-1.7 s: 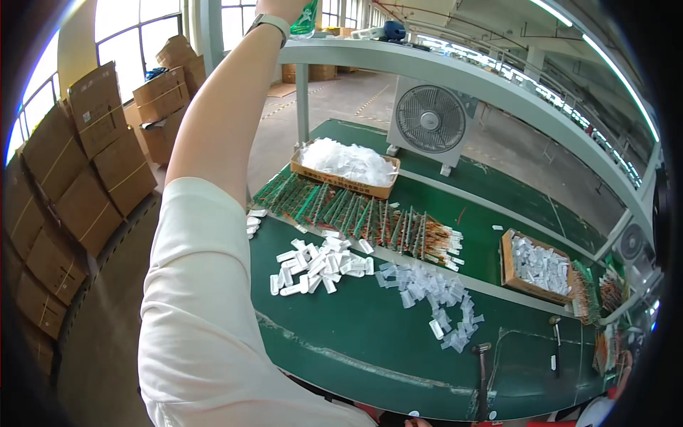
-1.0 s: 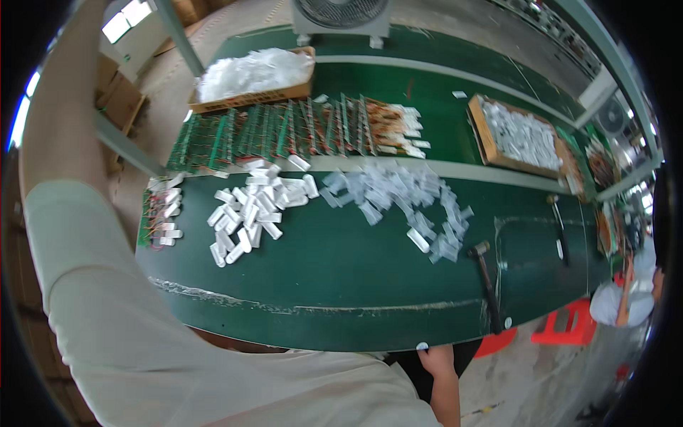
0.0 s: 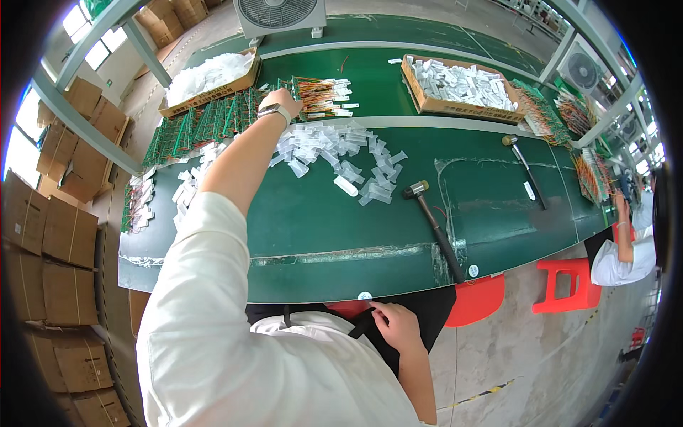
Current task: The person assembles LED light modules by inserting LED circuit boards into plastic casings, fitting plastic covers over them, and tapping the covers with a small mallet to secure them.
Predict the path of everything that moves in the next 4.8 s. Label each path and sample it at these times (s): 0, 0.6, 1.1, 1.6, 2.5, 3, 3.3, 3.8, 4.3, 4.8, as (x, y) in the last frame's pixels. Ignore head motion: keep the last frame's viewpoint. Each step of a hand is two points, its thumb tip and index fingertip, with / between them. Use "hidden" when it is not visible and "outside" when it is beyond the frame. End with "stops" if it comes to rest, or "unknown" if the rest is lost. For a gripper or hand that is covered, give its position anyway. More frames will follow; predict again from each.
green circuit board strip with wired LED boards: (296, 90) (294, 91) (306, 70) (256, 144) (222, 235) stops
white plastic casing: hidden hidden hidden hidden (190, 221) (178, 195) (291, 283) (337, 294) (320, 270) (309, 269)
left hand: (301, 106)/(286, 103) (298, 102)/(294, 109) (310, 73)/(310, 77) (256, 158)/(254, 147) (201, 219)/(194, 210) (182, 200)/(179, 198) (268, 291)/(271, 281) (273, 264)/(274, 253) (264, 253)/(262, 250) (279, 271)/(276, 267)
right hand: (374, 312)/(373, 304) (370, 311)/(369, 303) (372, 307)/(372, 299) (379, 308)/(377, 298) (386, 308)/(383, 299) (379, 309)/(375, 301) (330, 338)/(326, 314) (332, 299)/(334, 281) (322, 278)/(320, 258) (316, 278)/(308, 260)

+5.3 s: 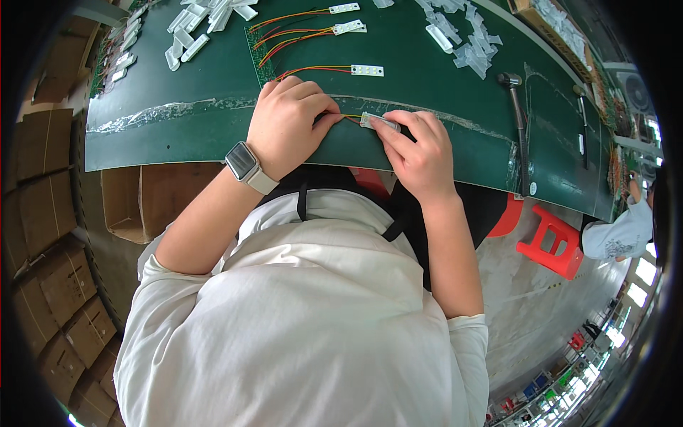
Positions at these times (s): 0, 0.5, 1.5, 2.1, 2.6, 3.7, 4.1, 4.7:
green circuit board strip with wired LED boards: (260, 59) (257, 58) (267, 74) (275, 71) stops
white plastic casing: (379, 123) (380, 123) (363, 122) (365, 123) (366, 124) (352, 132) stops
left hand: (332, 116)/(330, 112) (300, 109)/(304, 86) (257, 127)/(262, 104) (325, 127)/(326, 121) (335, 136)/(326, 132) (335, 144)/(345, 113) (335, 146)/(348, 113) (343, 147)/(351, 115)
right hand: (384, 132)/(376, 122) (384, 134)/(375, 123) (371, 134)/(359, 123) (375, 140)/(359, 125) (375, 141)/(361, 125) (371, 142)/(355, 131) stops

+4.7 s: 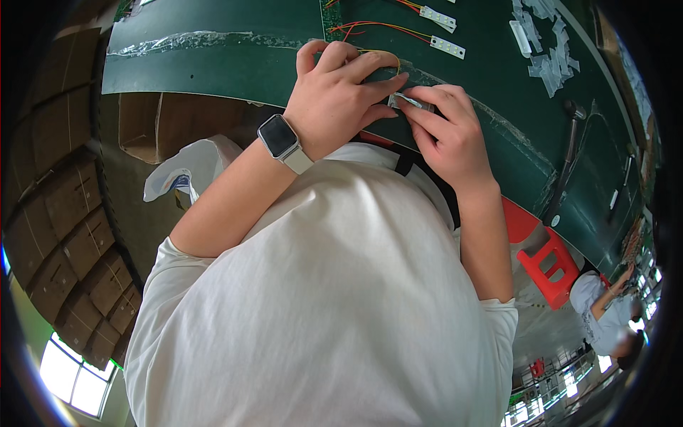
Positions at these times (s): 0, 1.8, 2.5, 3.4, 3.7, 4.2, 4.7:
translucent plastic cover: hidden (546, 73) (475, 92) (409, 102) stops
left hand: (385, 112)/(403, 82) (366, 113)/(388, 72) (382, 111)/(405, 71) (384, 109)/(396, 71) unknown
right hand: (415, 118)/(401, 102) (538, 76)/(546, 70) (474, 103)/(485, 83) (412, 114)/(414, 97) (408, 112)/(410, 97) (511, 124)/(533, 113) (548, 194)/(546, 191)

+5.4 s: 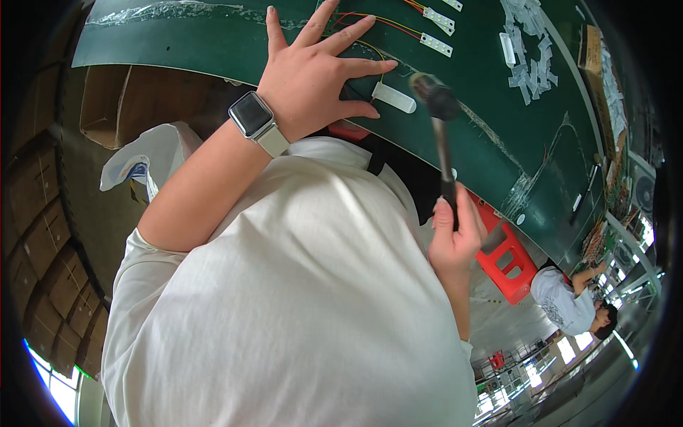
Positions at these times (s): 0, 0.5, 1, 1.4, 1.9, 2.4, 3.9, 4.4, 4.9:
green circuit board strip with wired LED boards: (331, 19) (331, 19) (331, 19) (331, 19) (331, 19) (331, 19) outside (334, 1) (329, 2)
white plastic casing: hidden hidden outside outside outside (365, 73) (409, 96) (401, 114) (404, 104)
small black-handled mallet: (444, 149) (505, 176) (536, 187) (536, 197) stops
left hand: (363, 106)/(384, 64) (359, 107)/(385, 68) (357, 145)/(398, 76) outside outside (329, 73)/(337, 59) (374, 49)/(377, 41) (337, 69)/(337, 64) (343, 73)/(345, 71)
right hand: (437, 197)/(446, 178) (490, 205)/(504, 198) (517, 209)/(526, 208) (517, 218)/(526, 215) (515, 210)/(529, 207) (420, 146)/(436, 114) (401, 110)/(413, 95) (391, 124)/(405, 109) (396, 119)/(419, 96)

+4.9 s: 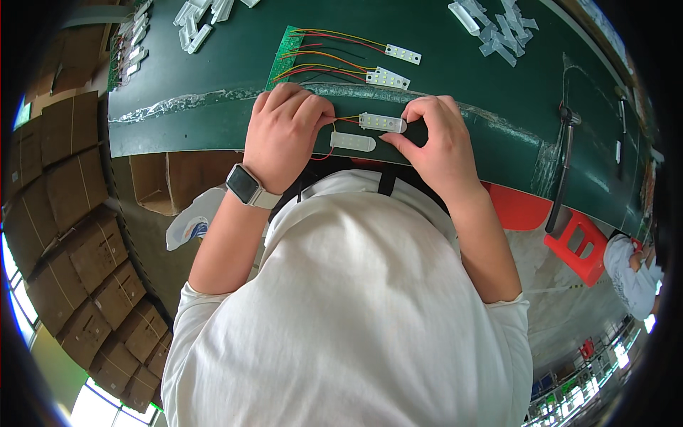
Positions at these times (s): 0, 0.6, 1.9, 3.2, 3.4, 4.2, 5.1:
white plastic casing: (383, 124) (383, 122) (380, 120) (378, 120) (378, 120) (375, 119) (372, 116)
left hand: (325, 115)/(324, 113) (341, 129)/(337, 120) (327, 121)/(335, 115) (350, 129)/(362, 101) (355, 131)/(366, 99) (359, 134)/(363, 101) (356, 134)/(363, 94)
right hand: (391, 137)/(398, 108) (394, 135)/(385, 122) (388, 133)/(377, 119) (389, 132)/(372, 119) (389, 131)/(372, 119) (398, 132)/(373, 117) (390, 125)/(375, 108)

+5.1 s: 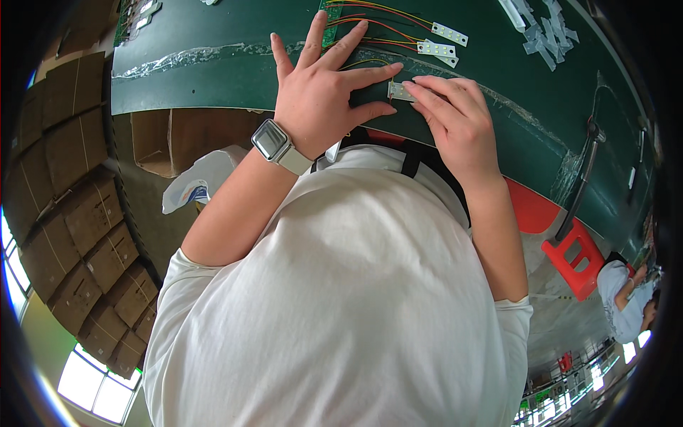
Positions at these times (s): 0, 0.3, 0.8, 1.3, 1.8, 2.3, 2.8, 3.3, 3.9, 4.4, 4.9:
translucent plastic cover: hidden (527, 47) (528, 46) (535, 65) (527, 78) (546, 98) (549, 108) (437, 97) (412, 94) (419, 95) (407, 95)
right hand: (418, 105)/(406, 85) (459, 88)/(465, 66) (512, 44)/(526, 37) (541, 64)/(545, 63) (516, 71)/(522, 56) (536, 96)/(544, 85) (539, 105)/(547, 98) (429, 106)/(436, 88) (403, 103)/(408, 86) (419, 106)/(425, 84) (580, 175)/(587, 176)

